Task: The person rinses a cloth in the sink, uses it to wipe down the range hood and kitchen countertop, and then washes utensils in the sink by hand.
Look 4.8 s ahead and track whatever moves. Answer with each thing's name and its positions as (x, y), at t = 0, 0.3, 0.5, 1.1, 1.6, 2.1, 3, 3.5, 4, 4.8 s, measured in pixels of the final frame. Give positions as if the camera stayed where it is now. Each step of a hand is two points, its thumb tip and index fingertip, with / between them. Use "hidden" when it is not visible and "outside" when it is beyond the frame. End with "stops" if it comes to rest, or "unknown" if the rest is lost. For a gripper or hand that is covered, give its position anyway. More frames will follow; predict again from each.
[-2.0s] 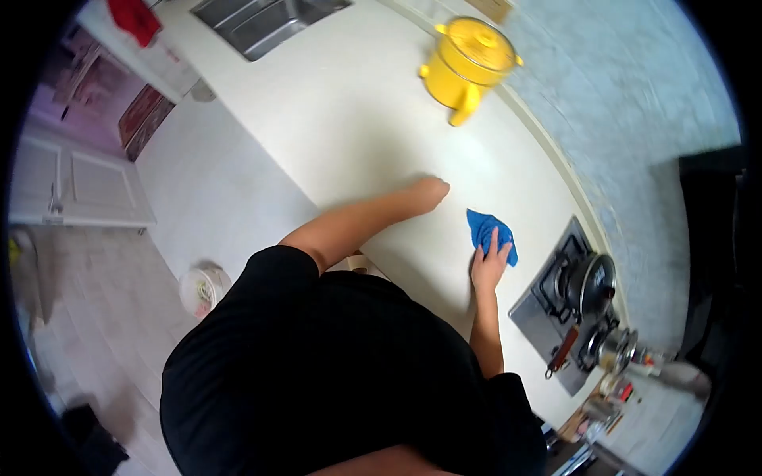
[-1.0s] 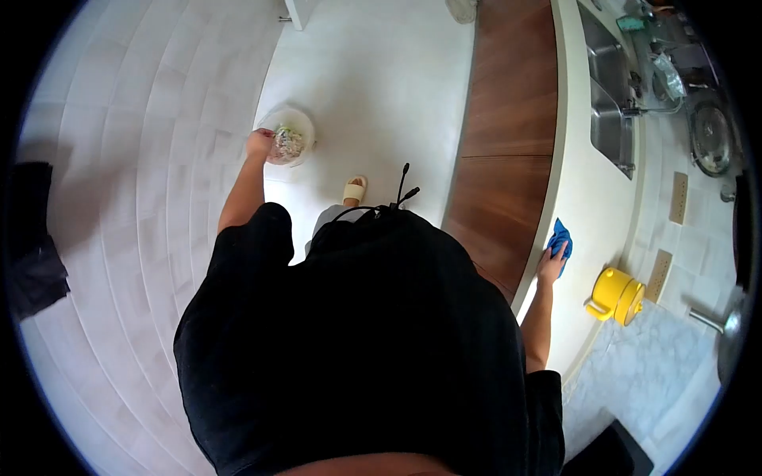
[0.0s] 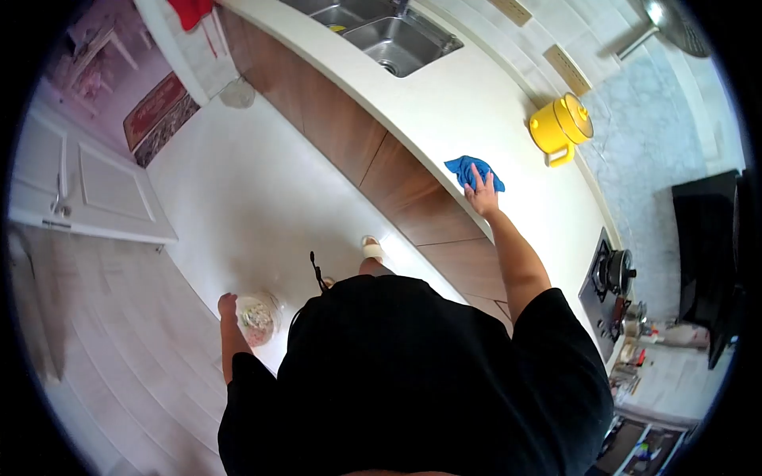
blue cloth: (474, 173) (477, 165) (464, 142) (507, 56) (450, 58) (454, 50) (287, 6) (244, 2) outside outside
left hand: (235, 295)/(230, 292) (264, 223)/(260, 219) (280, 182)/(276, 179) (381, 73)/(383, 66) (393, 61)/(392, 58) (360, 36)/(360, 34) (238, 20)/(241, 19) (232, 6)/(234, 7) outside outside
right hand: (466, 186)/(473, 165) (468, 179)/(477, 159) (456, 161)/(459, 139) (506, 63)/(513, 59) (454, 71)/(447, 60) (455, 60)/(455, 52) (284, 15)/(287, 7) (251, 9)/(245, 5) outside outside

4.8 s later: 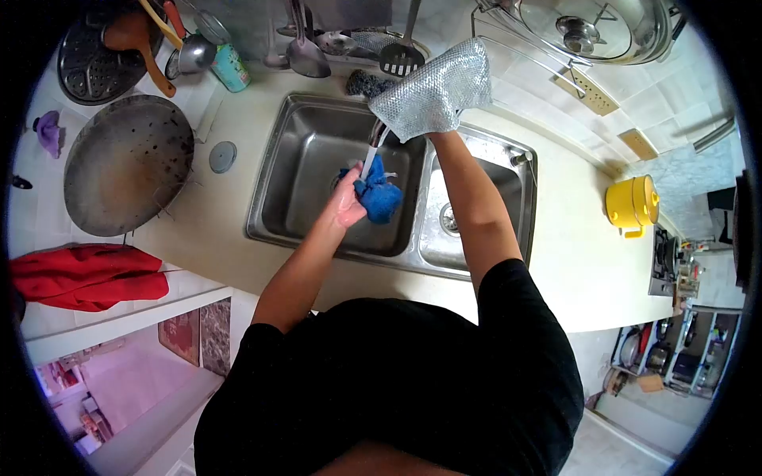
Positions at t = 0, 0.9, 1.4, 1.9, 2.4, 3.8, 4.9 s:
blue cloth: (376, 193) (364, 198) (360, 199) (378, 198) (368, 196) (366, 196) (369, 215)
left hand: (363, 167)/(378, 167) (354, 173)/(368, 174) (351, 175)/(367, 181) (349, 180)/(364, 184) (351, 175)/(372, 189) (346, 190)/(357, 199) (362, 186)/(371, 185)
right hand: (422, 88)/(417, 82) (367, 174)/(371, 180) (359, 178)/(364, 179) (355, 190)/(361, 195) (342, 208)/(351, 207) (347, 204)/(353, 209) (366, 181)/(369, 186)

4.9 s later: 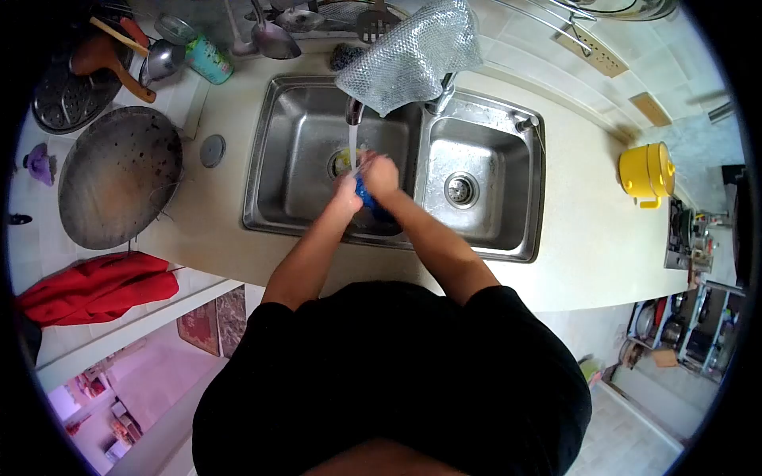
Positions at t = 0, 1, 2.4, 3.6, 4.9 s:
blue cloth: (366, 194) (365, 178) (370, 169) (347, 172) hidden
left hand: (357, 164)/(366, 162) (356, 167)/(354, 165) (344, 160)/(365, 161) (340, 157)/(359, 156) (350, 156)/(359, 161)
right hand: (358, 159)/(363, 164) (369, 149)/(372, 150) (350, 165)/(355, 163) (340, 174)/(352, 175) (350, 165)/(357, 173)

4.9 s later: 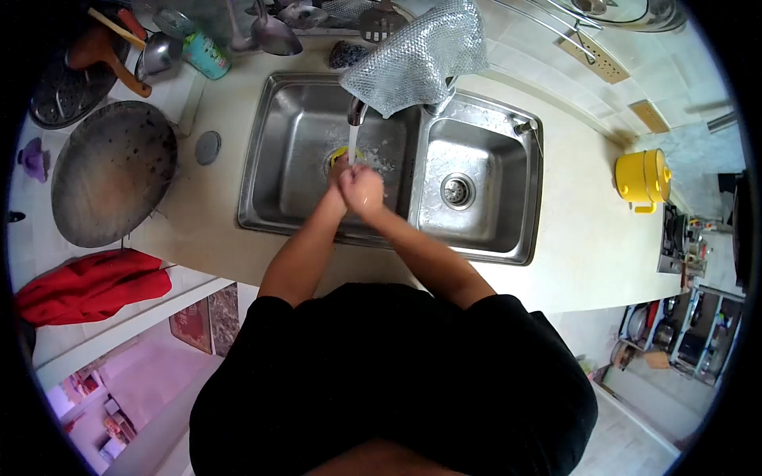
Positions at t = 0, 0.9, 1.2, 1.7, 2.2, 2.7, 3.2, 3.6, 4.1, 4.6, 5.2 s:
blue cloth: hidden (350, 169) (360, 180) (353, 177) (345, 174) (354, 186) (354, 158) (356, 175) (355, 181) (357, 168) (368, 186)
left hand: (347, 155)/(357, 160) (339, 153)/(344, 148) (333, 160)/(347, 164) (349, 160)/(363, 162) (334, 157)/(353, 162) (337, 154)/(354, 155) (336, 151)/(362, 153) (349, 153)/(367, 153) (331, 148)/(352, 154) (342, 151)/(357, 153) (332, 160)/(350, 159)
right hand: (348, 165)/(354, 173) (365, 149)/(358, 151) (325, 187)/(336, 182) (350, 172)/(356, 171) (345, 179)/(354, 165) (357, 158)/(363, 161) (357, 156)/(363, 145) (365, 157)/(368, 153) (350, 168)/(356, 164) (360, 152)/(369, 157) (331, 193)/(333, 179)

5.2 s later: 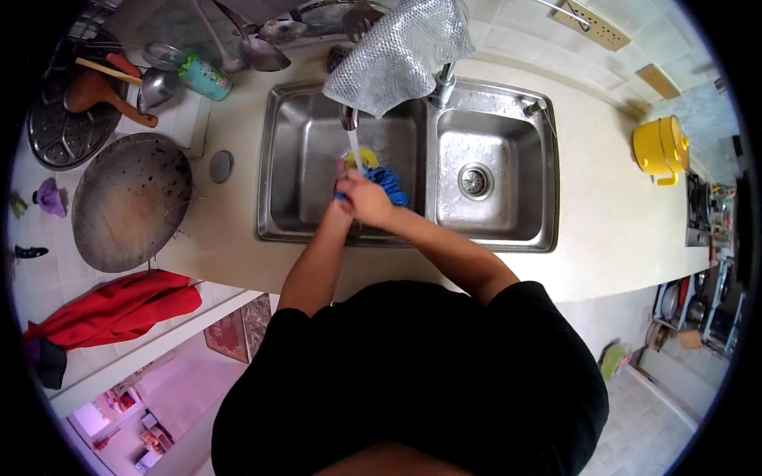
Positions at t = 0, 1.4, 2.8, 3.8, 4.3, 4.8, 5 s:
blue cloth: (381, 187) (342, 180) (364, 171) (362, 168) (355, 166) (343, 180) (342, 196)
chrome faucet handle: hidden hidden hidden (435, 79) (428, 95) hidden hidden
left hand: (343, 164)/(361, 161) (323, 139)/(319, 141) (356, 166)/(354, 158) (360, 154)/(360, 158) (345, 157)/(353, 156) (328, 176)/(341, 176) (316, 180)/(341, 173)
right hand: (343, 198)/(344, 184) (326, 158)/(328, 157) (379, 153)/(374, 162) (407, 90)/(400, 75) (361, 188)/(364, 165) (340, 190)/(339, 174) (351, 214)/(344, 186)

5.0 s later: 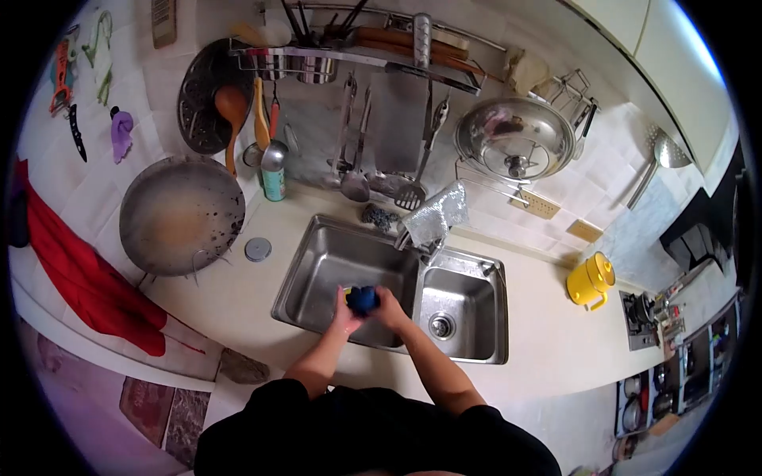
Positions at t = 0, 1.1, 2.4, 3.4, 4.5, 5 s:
blue cloth: (362, 300) (377, 323) (371, 314) (351, 289) hidden (378, 320)
left hand: (344, 285)/(361, 288) (360, 312)/(380, 300) (357, 310)/(369, 302) (349, 279)/(359, 287) (350, 323)/(348, 316) (378, 322)/(377, 315)
right hand: (370, 311)/(370, 291) (359, 318)/(361, 321) (360, 321)/(365, 322) (344, 301)/(363, 284) (353, 320)/(355, 319) (381, 330)/(388, 312)

